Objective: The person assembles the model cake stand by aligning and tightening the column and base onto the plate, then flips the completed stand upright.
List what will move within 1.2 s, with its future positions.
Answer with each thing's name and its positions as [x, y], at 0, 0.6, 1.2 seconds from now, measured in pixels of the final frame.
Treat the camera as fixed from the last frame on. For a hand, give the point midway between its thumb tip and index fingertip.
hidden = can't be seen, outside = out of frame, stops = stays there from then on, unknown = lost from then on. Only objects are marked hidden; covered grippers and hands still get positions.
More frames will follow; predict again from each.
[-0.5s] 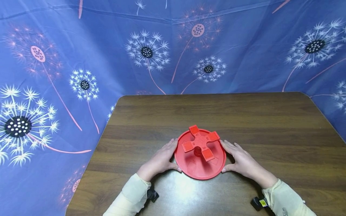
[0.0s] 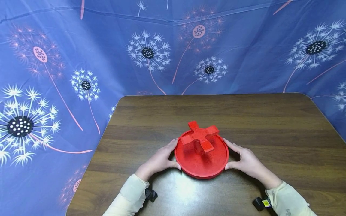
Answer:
red model cake stand: [201, 152] [203, 141] hidden
left hand: [183, 154] [180, 144] unknown
right hand: [227, 155] [234, 147] unknown

